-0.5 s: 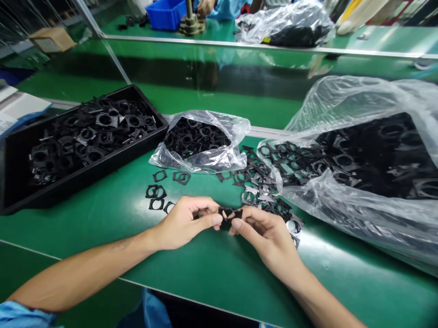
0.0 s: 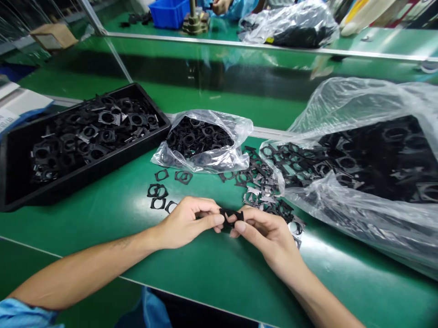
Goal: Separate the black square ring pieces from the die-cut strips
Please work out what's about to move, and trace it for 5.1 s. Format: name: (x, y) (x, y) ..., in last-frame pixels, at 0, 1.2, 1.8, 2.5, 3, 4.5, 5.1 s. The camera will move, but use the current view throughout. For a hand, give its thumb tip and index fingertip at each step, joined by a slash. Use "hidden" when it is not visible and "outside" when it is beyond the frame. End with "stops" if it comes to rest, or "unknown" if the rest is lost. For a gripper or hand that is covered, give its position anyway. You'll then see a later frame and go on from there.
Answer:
left hand: (225, 217)/(221, 229) (230, 223)/(227, 230) (230, 221)/(228, 228) (232, 226)/(228, 225) (229, 219)/(223, 219) (224, 214)/(223, 212) (227, 217)/(228, 219)
right hand: (233, 218)/(234, 231) (232, 216)/(234, 239) (233, 216)/(234, 241) (233, 216)/(233, 241) (231, 217)/(231, 220) (230, 221)/(229, 217) (232, 218)/(228, 222)

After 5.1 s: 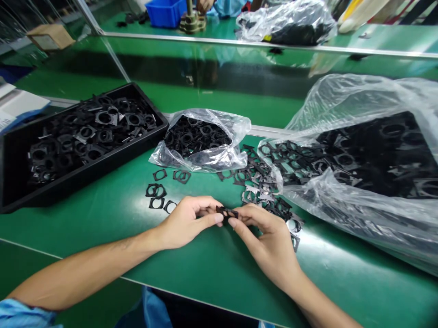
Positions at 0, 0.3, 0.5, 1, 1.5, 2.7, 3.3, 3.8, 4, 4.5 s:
left hand: (225, 216)/(226, 217) (229, 216)/(225, 221) (227, 212)/(219, 225) (228, 216)/(223, 220) (228, 219)/(225, 218) stops
right hand: (230, 216)/(226, 220) (228, 216)/(229, 225) (231, 214)/(230, 221) (229, 214)/(234, 233) (230, 212)/(233, 231) (228, 217)/(232, 219) (231, 215)/(232, 213) (233, 214)/(233, 212) (235, 215)/(233, 218) (231, 218)/(231, 212)

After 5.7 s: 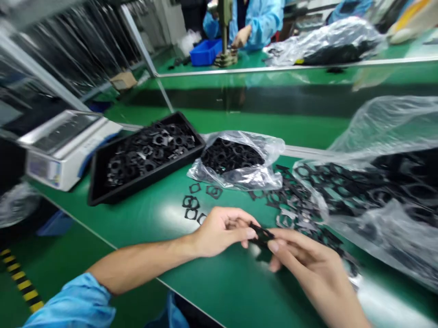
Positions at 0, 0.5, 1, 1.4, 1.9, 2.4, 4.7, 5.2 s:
black square ring piece: (261, 237) (160, 134) hidden hidden hidden hidden hidden hidden
thin black ring piece: (215, 192) (215, 192) (216, 195) (213, 194) (258, 233) (254, 234) (256, 250) (257, 253)
black square plate with round hole: hidden (300, 238) (292, 233) (276, 244) (277, 238) (264, 236) (270, 259) (269, 262)
left hand: (261, 232)/(256, 227) (161, 130)/(155, 129) (216, 189)/(216, 192) (213, 198)/(217, 198) (251, 236)/(259, 239) (252, 241)/(256, 238) unknown
right hand: (265, 238)/(261, 233) (288, 228)/(284, 214) (301, 226)/(293, 226) (288, 239)/(280, 244) (282, 239)/(283, 229) (267, 240)/(267, 226) (274, 266)/(268, 257) (267, 266)/(264, 258)

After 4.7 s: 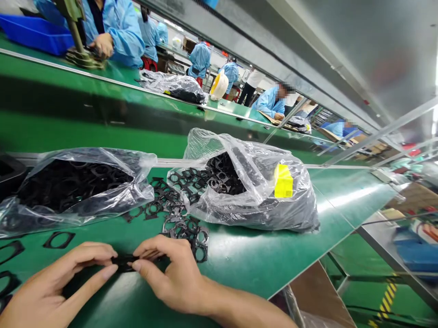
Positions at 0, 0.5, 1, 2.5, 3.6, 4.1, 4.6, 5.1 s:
thin black ring piece: (122, 262) (124, 264) (121, 257) (116, 250) (121, 251) (122, 251) (122, 246) (123, 253)
black square plate with round hole: (127, 262) (128, 266) (125, 257) (119, 250) (125, 251) (127, 250) (125, 245) (126, 253)
right hand: (130, 267)/(127, 261) (123, 273)/(125, 265) (132, 260)/(127, 258) (126, 251)/(125, 250) (136, 245)/(126, 252) (126, 248)/(134, 245) (133, 246)/(120, 248) (132, 251)/(122, 257)

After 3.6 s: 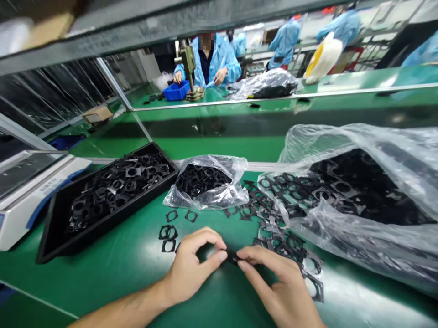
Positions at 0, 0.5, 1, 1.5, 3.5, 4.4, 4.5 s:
thin black ring piece: (231, 255) (233, 256) (231, 251) (232, 258) (234, 275) (230, 257) (230, 257)
black square plate with round hole: (233, 257) (236, 257) (234, 252) (234, 259) (236, 277) (232, 257) (232, 257)
left hand: (223, 249)/(223, 252) (219, 250)/(232, 251) (223, 249)/(233, 246) (225, 256)/(227, 257) (232, 273)/(226, 268) (229, 255)/(232, 260) (228, 255)/(232, 261)
right hand: (243, 255)/(235, 259) (238, 255)/(240, 255) (240, 255)/(230, 252) (239, 259)/(232, 262) (239, 276)/(234, 272) (233, 255)/(232, 268) (232, 255)/(233, 272)

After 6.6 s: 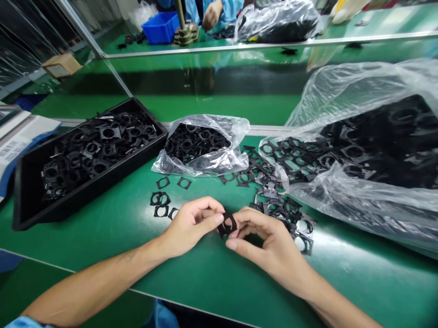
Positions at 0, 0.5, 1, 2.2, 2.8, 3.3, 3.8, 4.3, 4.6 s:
left hand: (228, 215)/(223, 218) (228, 222)/(222, 220) (224, 218)/(220, 219) (227, 224)/(221, 229) (231, 226)/(220, 230) (230, 226)/(226, 227) (227, 226)/(224, 230) (229, 222)/(223, 219) (227, 219)/(220, 218)
right hand: (224, 233)/(229, 233) (231, 221)/(237, 238) (233, 223)/(229, 224) (231, 220)/(242, 240) (231, 219)/(238, 243) (230, 216)/(236, 239) (231, 225)/(231, 226) (232, 220)/(235, 223) (231, 220)/(239, 222)

